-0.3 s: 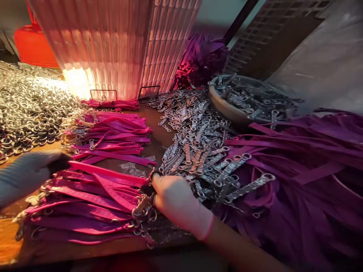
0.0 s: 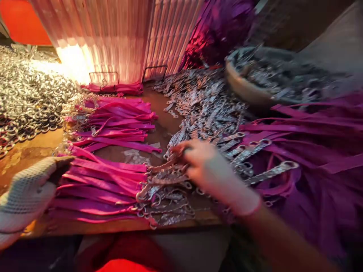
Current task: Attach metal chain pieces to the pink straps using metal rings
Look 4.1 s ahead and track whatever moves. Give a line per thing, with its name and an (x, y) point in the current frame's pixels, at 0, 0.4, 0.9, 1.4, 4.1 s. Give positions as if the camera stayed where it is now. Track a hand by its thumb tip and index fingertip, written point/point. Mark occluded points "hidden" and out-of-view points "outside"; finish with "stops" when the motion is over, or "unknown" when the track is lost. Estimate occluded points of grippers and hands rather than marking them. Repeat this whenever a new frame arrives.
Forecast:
silver metal chain piece: hidden (200, 144) (135, 205) (143, 190) (138, 161)
left hand: (69, 179)/(82, 166) (109, 210)/(122, 202) (138, 192)/(133, 206) (144, 181)/(139, 185) (130, 166)/(132, 171)
right hand: (187, 162)/(177, 159) (211, 140)/(207, 148) (137, 201)/(117, 187) (143, 188)/(134, 168) (148, 167)/(136, 159)

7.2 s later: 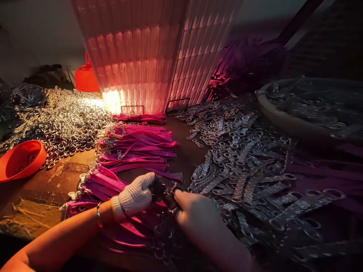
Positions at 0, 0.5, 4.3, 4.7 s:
silver metal chain piece: (167, 195) (184, 196) (196, 199) hidden
right hand: (180, 206)/(174, 210) (189, 208)/(182, 207) unknown

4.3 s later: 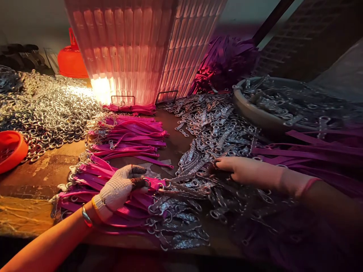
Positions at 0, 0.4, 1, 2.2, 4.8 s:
silver metal chain piece: hidden (197, 171) (148, 193) (149, 182) (158, 185)
left hand: (148, 179)/(145, 171) (151, 179)/(149, 171) (149, 181)/(148, 169) (145, 172)/(138, 185) (142, 167)/(145, 166)

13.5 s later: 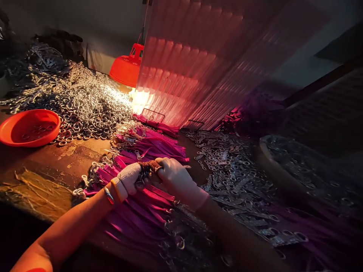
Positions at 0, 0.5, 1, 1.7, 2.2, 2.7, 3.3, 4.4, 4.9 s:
silver metal chain piece: (149, 172) (161, 168) (158, 172) (171, 189) (180, 197) (195, 200) (181, 197) (183, 219) (197, 212)
pink strap with metal fittings: hidden hidden hidden hidden (162, 168) (162, 173) (142, 170) (143, 179) (136, 179)
left hand: (154, 164)/(153, 170) (158, 165)/(155, 172) (159, 172)/(155, 180) (167, 175)/(163, 181) (172, 170)/(172, 170) (176, 176)/(173, 179) (171, 196)/(164, 201) unknown
right hand: (155, 174)/(155, 170) (163, 167)/(158, 168) (154, 179)/(158, 176) (168, 187)/(166, 192) (175, 208)/(171, 203) (187, 209)/(178, 196) (174, 202)/(167, 194) (187, 213)/(181, 207) (218, 197)/(206, 191)

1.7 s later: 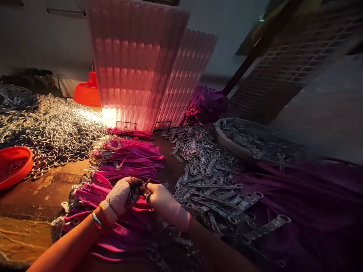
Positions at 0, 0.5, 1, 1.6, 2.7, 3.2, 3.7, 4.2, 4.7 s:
silver metal chain piece: (144, 192) (158, 197) (168, 195) (153, 196) (160, 216) (171, 206) hidden hidden hidden
pink strap with metal fittings: hidden (141, 174) (140, 179) (118, 182) (122, 190) (114, 192) hidden hidden hidden
silver metal chain piece: hidden hidden hidden hidden hidden (186, 181) (145, 198) (146, 198) (156, 193)
left hand: (141, 180)/(140, 187) (151, 174)/(151, 174) (153, 178)/(151, 182) (147, 198)/(143, 205) unknown
right hand: (146, 191)/(146, 197) (159, 209)/(155, 206) (168, 206)/(157, 196) (154, 203)/(147, 198) (168, 210)/(162, 206) (194, 187)/(185, 184) (152, 203)/(137, 194) (155, 200)/(151, 198) (161, 197)/(157, 200)

